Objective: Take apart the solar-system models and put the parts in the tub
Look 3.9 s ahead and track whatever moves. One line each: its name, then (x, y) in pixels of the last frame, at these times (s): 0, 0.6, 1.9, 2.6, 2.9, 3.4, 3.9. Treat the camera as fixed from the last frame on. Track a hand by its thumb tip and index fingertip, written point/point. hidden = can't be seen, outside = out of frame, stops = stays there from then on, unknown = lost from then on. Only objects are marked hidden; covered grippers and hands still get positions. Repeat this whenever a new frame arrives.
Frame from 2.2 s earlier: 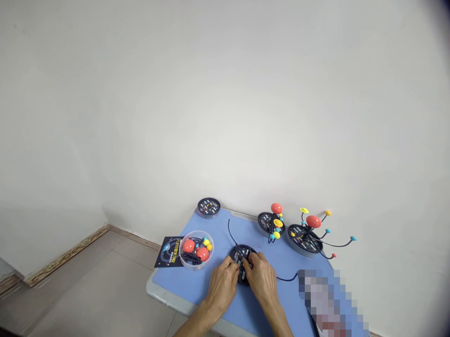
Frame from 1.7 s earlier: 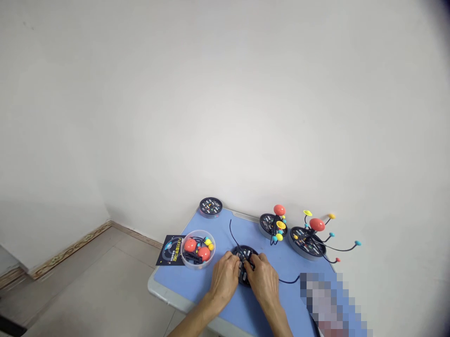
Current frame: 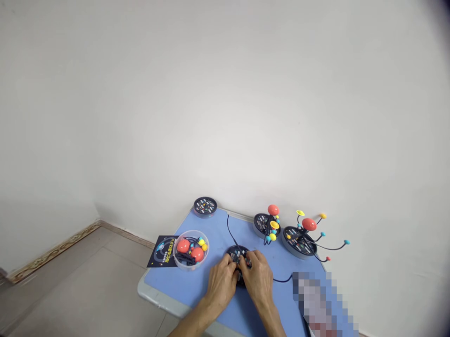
curved black rod: (230, 231) (230, 229) (231, 226) (233, 222) (233, 233) (206, 264) (175, 244)
short straight black arm piece: hidden hidden (243, 245) (249, 243) (251, 257) (229, 299) (224, 300)
left hand: (233, 270)/(239, 272) (233, 270)/(239, 270) (240, 258)/(248, 264) (243, 260)/(248, 261) (238, 250)/(234, 242) (212, 267)/(213, 278) (180, 251)/(177, 267)
right hand: (243, 252)/(242, 261) (244, 250)/(242, 254) (246, 250)/(243, 252) (253, 248)/(250, 249) (256, 263)/(254, 264) (231, 310)/(232, 299) (229, 307)/(226, 302)

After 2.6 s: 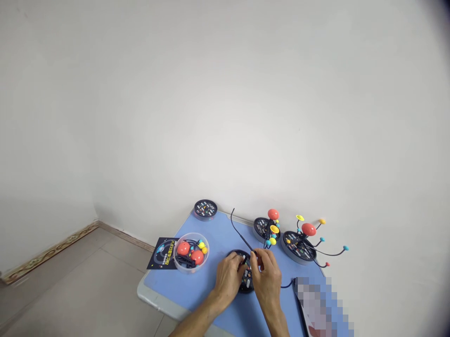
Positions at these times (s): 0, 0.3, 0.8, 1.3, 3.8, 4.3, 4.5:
curved black rod: (234, 226) (234, 237) (207, 268) (176, 247) hidden hidden hidden
short straight black arm piece: (250, 247) (252, 261) (230, 304) (225, 304) hidden hidden hidden
left hand: (243, 264)/(248, 265) (238, 254)/(235, 245) (214, 270)/(214, 282) (181, 254)/(178, 270) (208, 264)/(213, 268) (239, 284)/(241, 277) (234, 280)/(236, 276)
right hand: (253, 252)/(251, 253) (256, 267)/(254, 268) (232, 314)/(232, 303) (230, 311)/(226, 306) (264, 310)/(258, 307) (250, 267)/(245, 270) (245, 264)/(241, 271)

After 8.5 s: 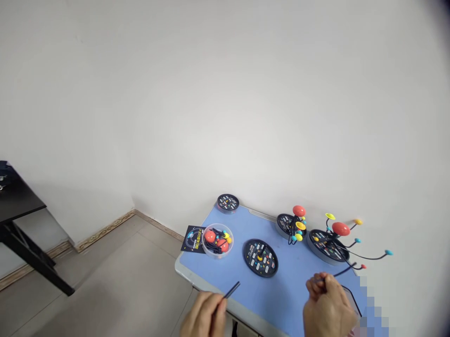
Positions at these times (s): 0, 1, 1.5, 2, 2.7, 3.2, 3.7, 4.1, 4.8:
short straight black arm piece: (231, 290) (196, 240) (211, 226) hidden hidden hidden hidden hidden hidden
left hand: (218, 295)/(221, 291) (194, 240)/(197, 241) (205, 226)/(208, 228) (213, 231)/(213, 234) (232, 243)/(232, 242) (260, 273)/(254, 240) (260, 274)/(253, 239) (265, 278)/(255, 240) (267, 279)/(256, 240)

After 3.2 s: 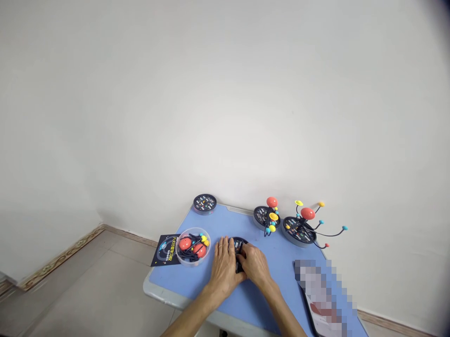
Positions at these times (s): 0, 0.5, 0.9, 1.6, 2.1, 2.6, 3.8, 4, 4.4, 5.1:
round black printed model base: (236, 255) (236, 255) (236, 255) (236, 255) (236, 255) (236, 256) (236, 255) (235, 255) (235, 256) (241, 263)
left hand: (240, 272)/(232, 240) (239, 273)/(231, 239) (245, 277)/(233, 239) (246, 277)/(234, 239) (244, 276)/(234, 240) (246, 280)/(234, 241) (243, 277)/(232, 241) (245, 278)/(232, 241) (245, 278)/(232, 241) (253, 286)/(233, 237)
right hand: (243, 255)/(240, 257) (240, 253)/(238, 256) (240, 256)/(238, 259) (240, 255)/(239, 259) (239, 254)/(238, 258) (241, 255)/(239, 258) (239, 253)/(236, 256) (239, 254)/(236, 257) (240, 250)/(238, 255) (224, 236)/(227, 244)

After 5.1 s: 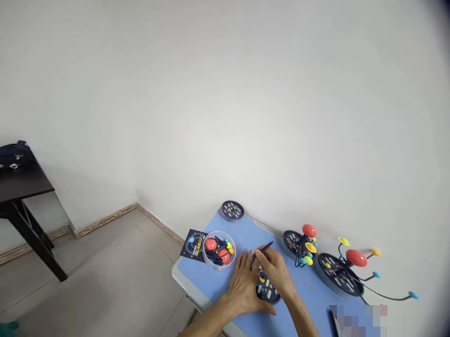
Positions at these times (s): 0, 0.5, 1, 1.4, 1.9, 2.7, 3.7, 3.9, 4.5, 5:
round black printed model base: (266, 284) (265, 279) (265, 279) (265, 279) (265, 279) (265, 279) (267, 274) (258, 256) (220, 247) (220, 249)
clear plastic tub of parts: (219, 251) (219, 251) (219, 252) (219, 250) (219, 250) (220, 250) (220, 251) (219, 251) (219, 260) (218, 262)
short black stick: (266, 247) (235, 238) hidden hidden hidden hidden hidden hidden hidden hidden
left hand: (276, 315)/(259, 254) (228, 275)/(233, 268) (211, 247)/(211, 234) (212, 247)/(212, 234) (211, 247)/(213, 238) (211, 247)/(214, 240) (208, 244)/(211, 237) (200, 238)/(204, 234) (207, 240)/(211, 238) (205, 241)/(209, 233)
right hand: (256, 249)/(256, 258) (241, 244)/(239, 250) (228, 239)/(227, 242) (228, 238)/(222, 240) (229, 236)/(224, 237) (236, 236)/(233, 236) (288, 280)/(281, 288) (276, 263)/(270, 270) (240, 250)/(235, 255) (239, 246)/(236, 251)

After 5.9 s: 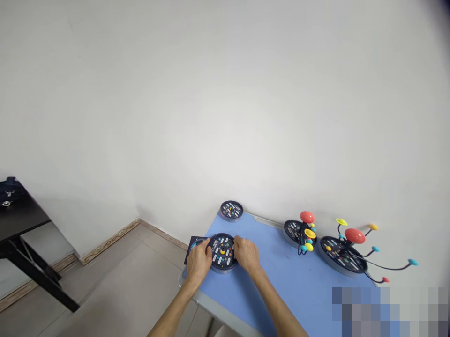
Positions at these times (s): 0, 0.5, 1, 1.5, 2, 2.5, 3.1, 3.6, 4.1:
round black printed model base: (223, 251) (226, 250) (228, 250) (243, 242) (255, 226) (255, 217) stops
clear plastic tub of parts: (223, 265) (226, 263) (228, 263) (244, 256) (256, 235) (255, 226) stops
left hand: (207, 246)/(209, 238) (209, 246)/(211, 238) (212, 242)/(215, 246) (227, 233)/(231, 233) (245, 223)/(245, 221) (247, 227)/(244, 214) (247, 223)/(247, 215) (271, 232)/(274, 224) (286, 239)/(294, 236)
right hand: (239, 241)/(235, 246) (242, 241)/(238, 248) (243, 240)/(239, 251) (258, 235)/(254, 246) (271, 224)/(267, 230) (270, 221)/(266, 224) (264, 221)/(266, 221) (281, 267)/(278, 272) (325, 277)/(320, 284)

